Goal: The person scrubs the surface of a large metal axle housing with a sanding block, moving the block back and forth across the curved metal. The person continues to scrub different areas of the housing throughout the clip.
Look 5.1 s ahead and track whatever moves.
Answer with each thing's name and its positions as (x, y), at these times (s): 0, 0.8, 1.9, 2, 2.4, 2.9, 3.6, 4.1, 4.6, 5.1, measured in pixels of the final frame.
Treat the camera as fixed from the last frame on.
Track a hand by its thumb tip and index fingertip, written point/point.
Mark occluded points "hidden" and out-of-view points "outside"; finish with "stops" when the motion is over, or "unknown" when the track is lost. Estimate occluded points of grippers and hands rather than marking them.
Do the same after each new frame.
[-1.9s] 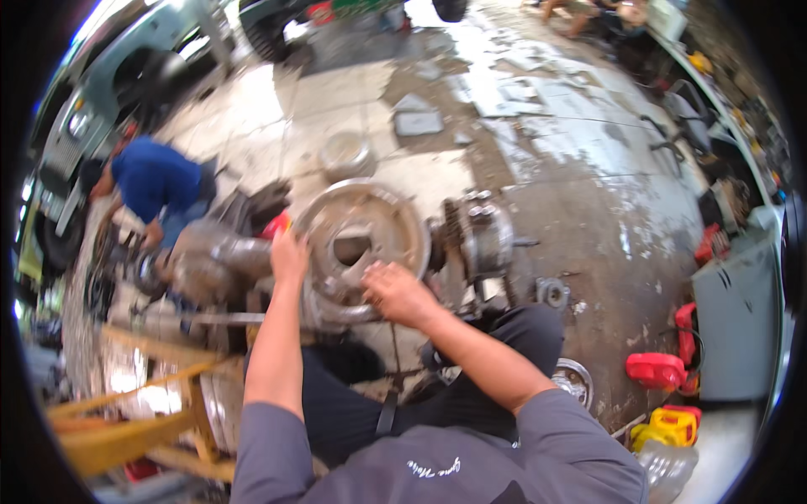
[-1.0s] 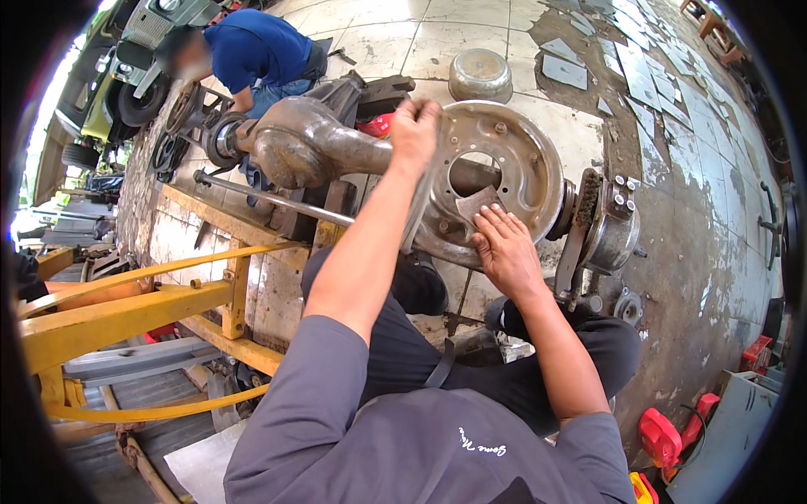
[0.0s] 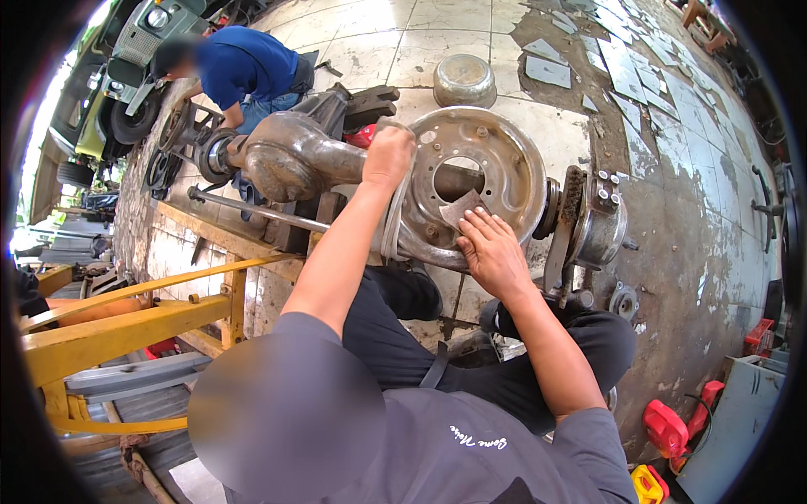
long grey-brown rag: (400, 193) (401, 193) (390, 215) (387, 216) (392, 211) (397, 212) (404, 226) (391, 227) (389, 232) (391, 234)
left hand: (412, 142)/(411, 136) (420, 129)/(419, 123) (396, 172)/(401, 170) (393, 182)/(396, 179) (396, 173)/(396, 169) (410, 173)/(408, 169) (413, 214)/(414, 207) (395, 216)/(390, 205) (405, 205)/(402, 193) (403, 197)/(405, 189)

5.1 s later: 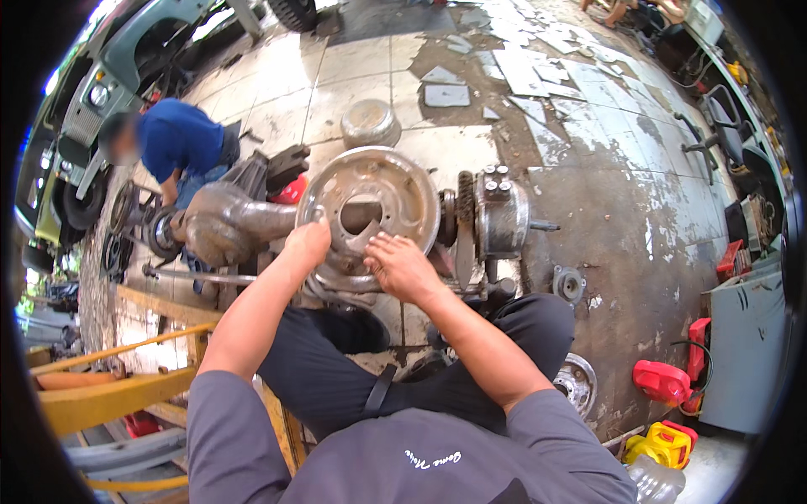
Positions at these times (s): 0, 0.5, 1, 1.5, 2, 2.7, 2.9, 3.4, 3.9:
long grey-brown rag: (317, 277) (311, 275) (318, 284) (327, 287) (338, 287) (338, 281) (336, 284) (337, 282) (326, 263)
left hand: (319, 242)/(320, 234) (317, 245)/(318, 236) (321, 248)/(319, 240) (340, 260)/(341, 257) (335, 259)/(336, 256) (336, 263)/(336, 261) (335, 257)/(334, 256) (332, 268)/(334, 264) (311, 255)/(313, 241)

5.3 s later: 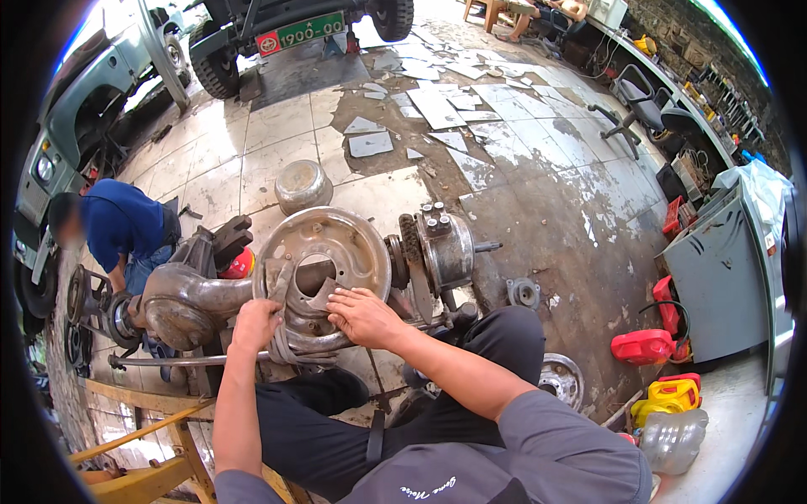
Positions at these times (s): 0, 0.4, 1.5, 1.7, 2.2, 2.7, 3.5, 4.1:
small piece of sandpaper: (324, 296) (325, 294) (328, 289) (329, 290) (331, 287) (330, 288) (311, 302) (299, 328)
left hand: (279, 321)/(276, 307) (283, 312)/(279, 305) (288, 305)/(283, 300) (289, 297)/(282, 296) (288, 305)/(284, 298) (284, 311)/(286, 301) (271, 292)/(270, 284) (265, 291)/(269, 282)

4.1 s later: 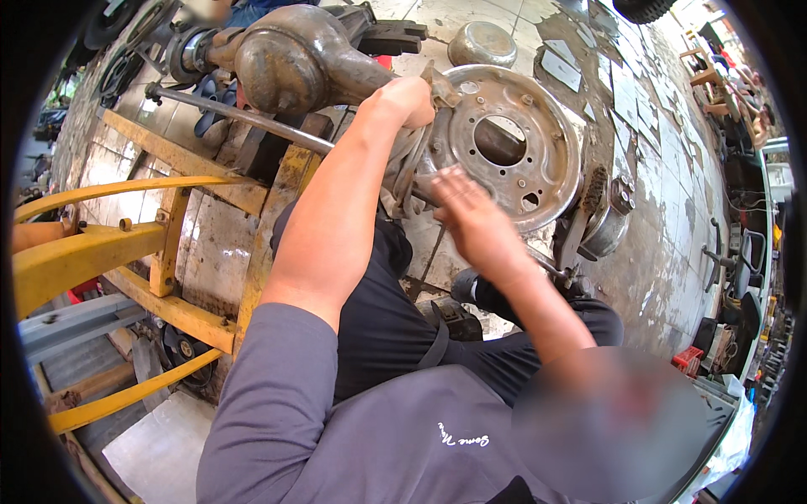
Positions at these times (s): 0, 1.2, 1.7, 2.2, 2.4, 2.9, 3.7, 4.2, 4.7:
small piece of sandpaper: (446, 179) (475, 204) (505, 212) (482, 209) (451, 188) (439, 177) (438, 195) (472, 214) hidden
right hand: (440, 215)/(439, 181) (452, 247)/(437, 206) (489, 260)/(480, 216) (473, 259)/(458, 221) (439, 238)/(420, 202) (425, 225)/(410, 186) (431, 242)/(413, 202) (456, 263)/(440, 219) (437, 258)/(452, 207)

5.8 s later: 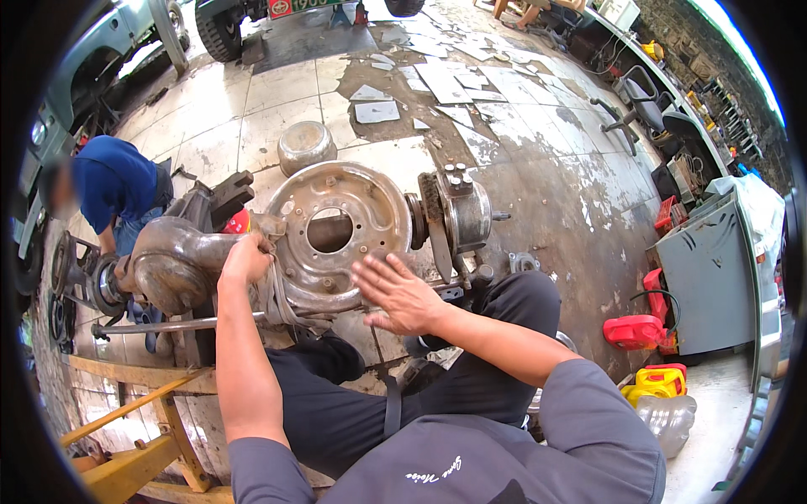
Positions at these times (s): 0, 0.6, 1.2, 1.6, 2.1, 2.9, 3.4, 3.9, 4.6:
small piece of sandpaper: hidden hidden hidden hidden hidden (409, 223) (405, 227) (397, 229) (375, 272)
right hand: (366, 319)/(355, 275) (363, 300)/(361, 256) (368, 287)/(368, 244) (362, 308)/(354, 264) (365, 291)/(362, 257) (383, 270)/(387, 230) (382, 275)/(386, 234) (374, 274)/(378, 233) (369, 332)/(354, 294)

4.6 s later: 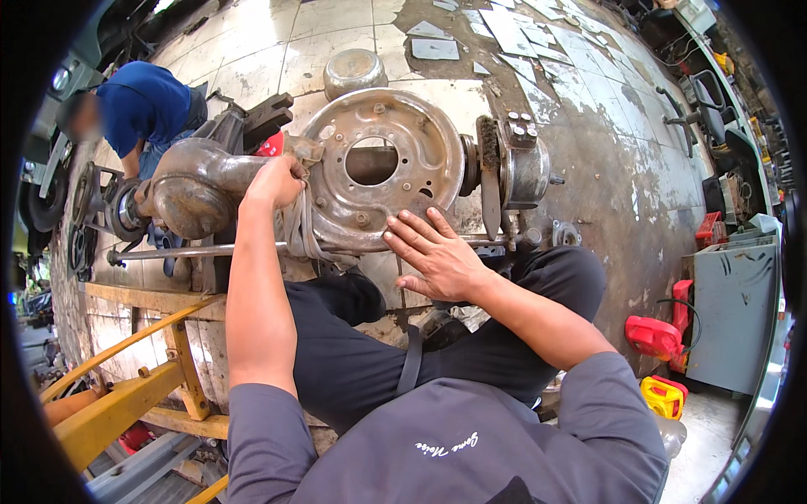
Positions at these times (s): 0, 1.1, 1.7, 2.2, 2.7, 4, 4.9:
small piece of sandpaper: (417, 213) hidden hidden (457, 145) (457, 160) (458, 143) hidden
right hand: (400, 277)/(390, 233) (413, 166)/(432, 133) (411, 164)/(436, 132) (407, 175)/(435, 143) (410, 178)/(438, 146) (414, 169)/(446, 136) (416, 166)/(447, 134)

